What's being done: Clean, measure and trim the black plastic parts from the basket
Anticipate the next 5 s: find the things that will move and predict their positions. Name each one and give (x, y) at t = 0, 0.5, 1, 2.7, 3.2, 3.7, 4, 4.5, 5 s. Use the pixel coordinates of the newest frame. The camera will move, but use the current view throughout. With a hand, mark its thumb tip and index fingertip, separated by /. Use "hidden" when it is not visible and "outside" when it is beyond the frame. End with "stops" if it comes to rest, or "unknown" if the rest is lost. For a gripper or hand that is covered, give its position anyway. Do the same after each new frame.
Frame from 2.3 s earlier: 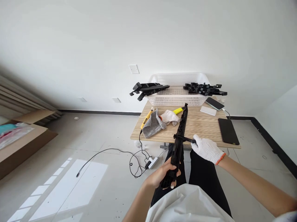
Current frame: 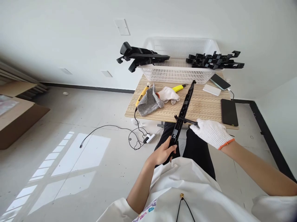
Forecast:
black caliper: hidden (189, 120) (188, 121) hidden (194, 114) (190, 112) (189, 113) (191, 113) (191, 110)
left hand: (176, 144)/(176, 144) (175, 146)/(178, 143) (175, 146)/(177, 144) (181, 141)/(182, 140) (182, 137)/(184, 137) (179, 137)/(179, 140) (177, 137)/(178, 140) (176, 138)/(177, 140) unknown

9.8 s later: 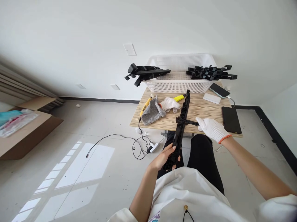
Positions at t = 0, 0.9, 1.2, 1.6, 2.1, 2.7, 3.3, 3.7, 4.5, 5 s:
black caliper: (189, 122) (188, 121) (188, 121) (194, 123) (193, 123) (191, 122) (190, 123) (188, 123) (185, 127) (187, 127)
right hand: (197, 124)/(198, 124) (197, 123)/(197, 124) (199, 123)/(198, 123) (206, 127)/(203, 124) (206, 127)/(201, 122) (203, 124)/(202, 125) (204, 126)/(200, 124) (200, 125)/(198, 123) (200, 129)/(198, 128) (198, 128)/(197, 128)

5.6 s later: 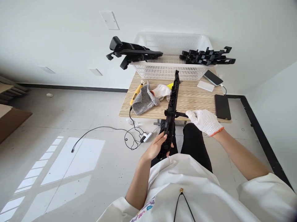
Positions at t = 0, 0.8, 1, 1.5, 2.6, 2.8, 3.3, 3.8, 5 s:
long black plastic part: (171, 113) (168, 113) (167, 114) (168, 115) (169, 111) (170, 100) (171, 86) (173, 93) (176, 97)
black caliper: (179, 114) (175, 113) (175, 115) (176, 115) (190, 110) (191, 110) (188, 104) (181, 105) (182, 108)
left hand: (169, 135)/(172, 138) (165, 135)/(168, 139) (165, 135)/(169, 138) (166, 135)/(171, 136) (174, 144)/(174, 136) (175, 138)/(174, 133) (176, 118)/(174, 116) (174, 124)/(173, 120) (175, 128)/(175, 122)
right hand: (189, 114)/(190, 119) (189, 115)/(186, 111) (187, 115)/(185, 113) (186, 113)/(186, 115) (202, 113)/(202, 121) (204, 112)/(203, 121) (199, 105)/(196, 113) (192, 105)/(193, 107) (192, 105)/(192, 111)

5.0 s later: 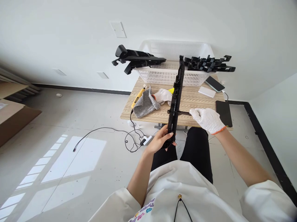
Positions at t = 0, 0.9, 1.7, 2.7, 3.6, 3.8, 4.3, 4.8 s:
long black plastic part: (176, 102) (174, 100) (173, 97) (174, 94) stops
black caliper: (182, 113) (183, 113) (179, 119) stops
left hand: (174, 133)/(175, 126) (171, 138)/(172, 124) (172, 134)/(173, 125) (171, 134)/(170, 122) (171, 130)/(169, 128) stops
right hand: (192, 111)/(192, 116) (193, 112)/(195, 120) (190, 117)/(190, 119) (190, 117)/(194, 124) (185, 118)/(194, 124) stops

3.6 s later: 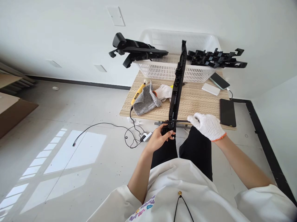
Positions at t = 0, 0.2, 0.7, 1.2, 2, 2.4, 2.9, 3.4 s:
black caliper: (181, 121) (181, 121) (181, 121) (181, 119) (184, 105) (185, 107) (186, 106) (189, 102)
right hand: (188, 117)/(197, 123) (188, 117)/(197, 123) (188, 118)/(198, 124) (189, 117)/(197, 124) (197, 105)/(195, 104) (196, 101)/(199, 106) (198, 103)/(198, 105) (202, 100)/(201, 106)

